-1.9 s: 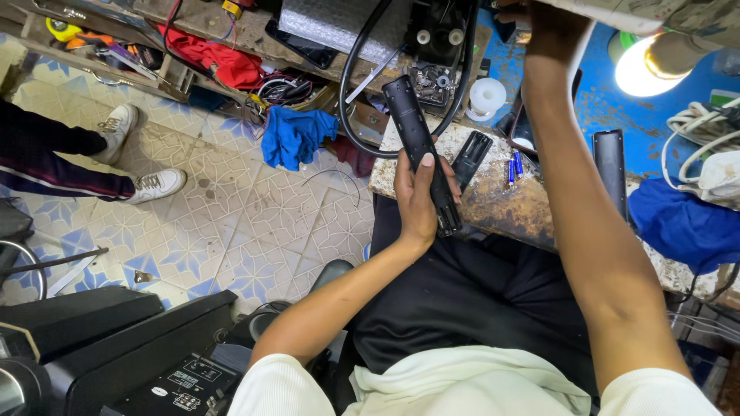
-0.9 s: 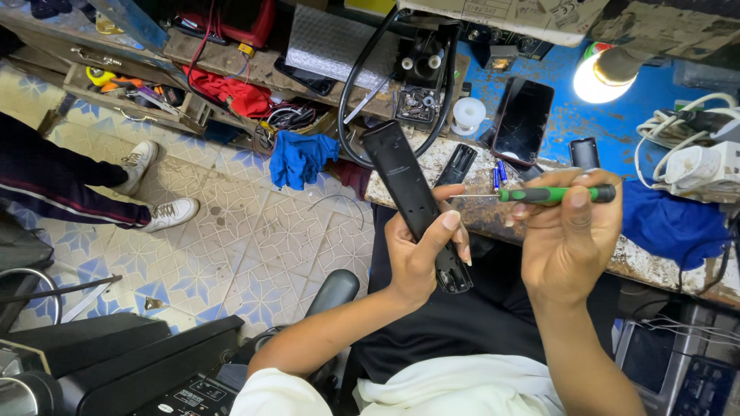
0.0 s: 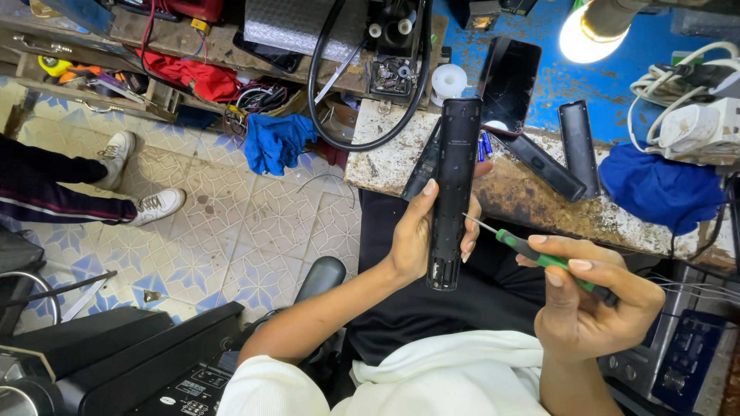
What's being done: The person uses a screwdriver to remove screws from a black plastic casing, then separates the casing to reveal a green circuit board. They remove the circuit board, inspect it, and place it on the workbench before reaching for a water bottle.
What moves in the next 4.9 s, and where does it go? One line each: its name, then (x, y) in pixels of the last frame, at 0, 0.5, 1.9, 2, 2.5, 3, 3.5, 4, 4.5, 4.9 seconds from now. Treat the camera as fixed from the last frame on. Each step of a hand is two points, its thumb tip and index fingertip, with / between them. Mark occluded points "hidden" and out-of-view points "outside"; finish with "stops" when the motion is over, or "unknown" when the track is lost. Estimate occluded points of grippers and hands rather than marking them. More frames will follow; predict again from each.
long black plastic remote control: (452, 193) (447, 191) (455, 187) (456, 189) (464, 190) stops
green and black screwdriver: (539, 257) (534, 266) (506, 217) (510, 219) (512, 222) (516, 216) (522, 211) (523, 200) (514, 206) (515, 207)
left hand: (437, 189)/(488, 169) (431, 184)/(481, 165) (448, 188)/(471, 211) (449, 185)/(471, 217) (453, 193)/(469, 220) (460, 191)/(472, 224) (461, 189)/(469, 219) (463, 182)/(478, 216) stops
right hand: (560, 276)/(593, 275) (554, 274)/(582, 278) (520, 243)/(513, 235) (523, 241)/(520, 227) (519, 242)/(521, 228) (523, 236)/(514, 225) (530, 222)/(530, 215) (527, 216)/(530, 199) (527, 221)/(523, 203) (508, 223)/(524, 209)

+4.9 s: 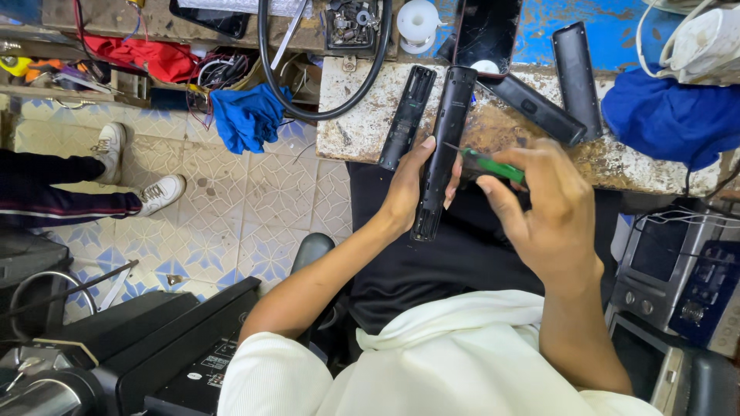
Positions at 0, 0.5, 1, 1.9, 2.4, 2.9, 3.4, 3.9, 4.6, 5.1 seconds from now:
long black plastic remote control: (443, 154) (441, 152) (442, 151) (445, 149) (446, 149) (445, 148) (443, 150) (435, 169) (442, 182) (443, 187)
green and black screwdriver: (494, 166) (491, 168) (498, 163) (500, 162) (501, 157) (504, 159) (499, 161) (524, 159) (527, 152) (528, 147)
left hand: (435, 143)/(459, 181) (434, 143)/(465, 143) (433, 140)/(466, 128) (438, 142)/(460, 174) (440, 144)/(462, 177) (440, 143)/(462, 176) (437, 148)/(463, 172) (433, 143)/(459, 162) (454, 161)/(468, 139) (459, 164)/(470, 133)
right hand: (486, 186)/(504, 168) (501, 178)/(500, 170) (511, 179)/(510, 173) (493, 181)/(512, 162) (509, 171)/(514, 153) (515, 172)/(519, 156) (514, 174)/(510, 168) (543, 174)/(546, 171) (545, 160)/(544, 158) (538, 163)/(518, 158)

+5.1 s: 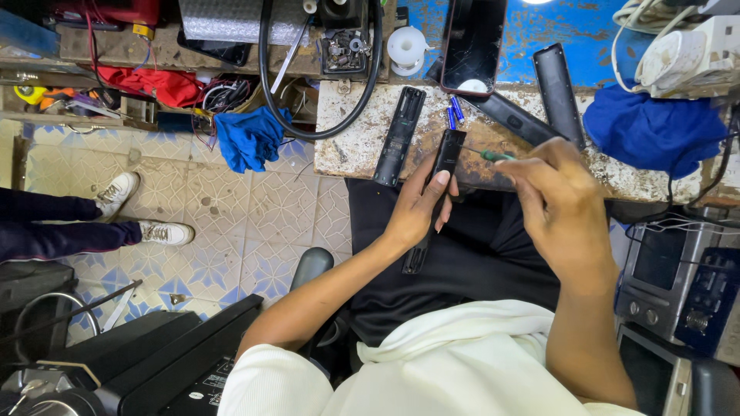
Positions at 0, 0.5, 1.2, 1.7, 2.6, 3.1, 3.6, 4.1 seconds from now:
left hand: (447, 179)/(457, 150) (445, 176)/(458, 157) (444, 175)/(457, 162) (445, 177)/(458, 167) (439, 174)/(450, 153) (440, 176)/(453, 160) (443, 180)/(451, 154) (446, 180)/(454, 153)
right hand: (520, 176)/(501, 172) (531, 166)/(532, 149) (519, 167)/(525, 164) (515, 172)/(523, 156) (528, 174)/(527, 162) (517, 168)/(511, 165) (528, 158)/(521, 160) (509, 177)/(497, 154)

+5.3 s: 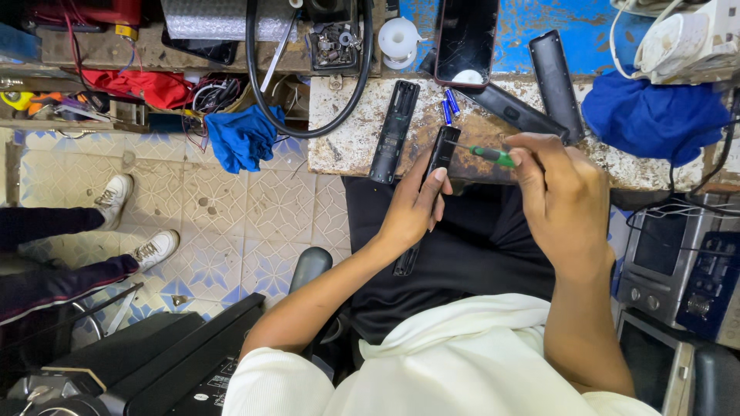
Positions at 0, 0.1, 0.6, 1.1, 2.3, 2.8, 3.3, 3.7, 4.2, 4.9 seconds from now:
left hand: (444, 175)/(453, 151) (445, 175)/(456, 163) (443, 174)/(454, 174) (440, 175)/(450, 157) (429, 160)/(452, 144) (441, 165)/(459, 138) (440, 169)/(453, 141) (440, 173)/(454, 146) (438, 170)/(454, 147) (429, 163)/(449, 148)
right hand: (521, 158)/(515, 150) (518, 171)/(511, 156) (518, 157)/(515, 152) (510, 167)/(507, 165) (518, 164)/(517, 164) (526, 163)/(524, 164) (522, 164)/(522, 164) (515, 170)/(512, 153) (519, 162)/(520, 152) (518, 159)/(520, 156)

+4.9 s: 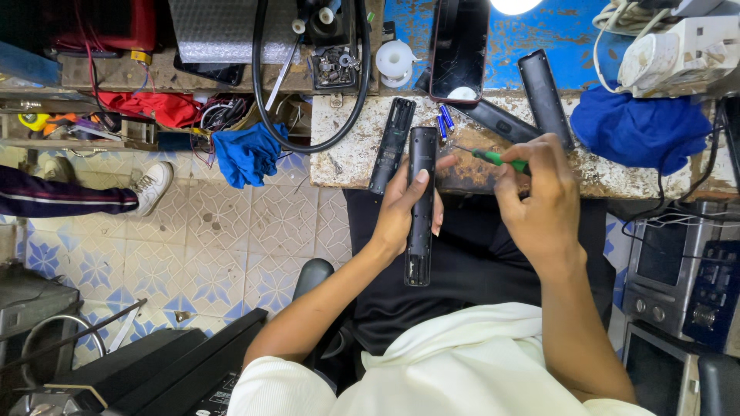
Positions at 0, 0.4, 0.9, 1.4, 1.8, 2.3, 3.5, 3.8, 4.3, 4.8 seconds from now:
long black plastic remote control: (421, 206) (419, 206) (413, 206) (403, 202) (412, 203) stops
green and black screwdriver: (499, 159) (480, 166) (607, 233) (514, 199) (465, 206) stops
left hand: (425, 175)/(443, 160) (423, 175)/(441, 177) (411, 173)/(439, 159) (382, 173)/(404, 145) (378, 171)/(426, 148) (382, 165)/(449, 163) (388, 173)/(443, 169) (388, 174)/(442, 170) (397, 181)/(441, 173) (395, 180)/(428, 164)
right hand: (508, 169)/(510, 166) (488, 175)/(487, 173) (647, 265)/(649, 250) (535, 215)/(544, 203) (485, 212)/(482, 206) (478, 213)/(474, 208) (469, 219)/(459, 214) (469, 220)/(459, 215) (465, 219)/(458, 213) (458, 216)/(469, 194)

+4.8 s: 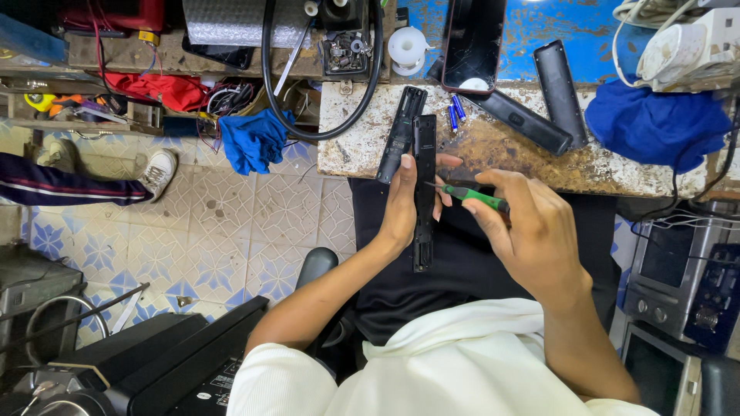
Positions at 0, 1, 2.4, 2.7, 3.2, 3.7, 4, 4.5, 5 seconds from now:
long black plastic remote control: (424, 193) (424, 193) (424, 134) (430, 133) (435, 116) (445, 139) (452, 136) (458, 139) (449, 141)
green and black screwdriver: (474, 198) (478, 192) (502, 131) (502, 131) (502, 131) hidden hidden hidden hidden
left hand: (405, 168)/(439, 153) (409, 161)/(456, 165) (434, 89)/(426, 98) (437, 83)/(431, 101) (425, 91)/(436, 96) (443, 129)/(454, 140) (454, 131)/(455, 141) (487, 155)/(468, 129) (472, 145)/(458, 133)
right hand: (471, 205)/(483, 184) (490, 206)/(485, 199) (471, 207)/(456, 183) (476, 207)/(462, 184) (470, 179)/(456, 157) (467, 151)/(463, 130) (469, 140)/(473, 107) (496, 107)/(498, 59) (489, 107)/(494, 65)

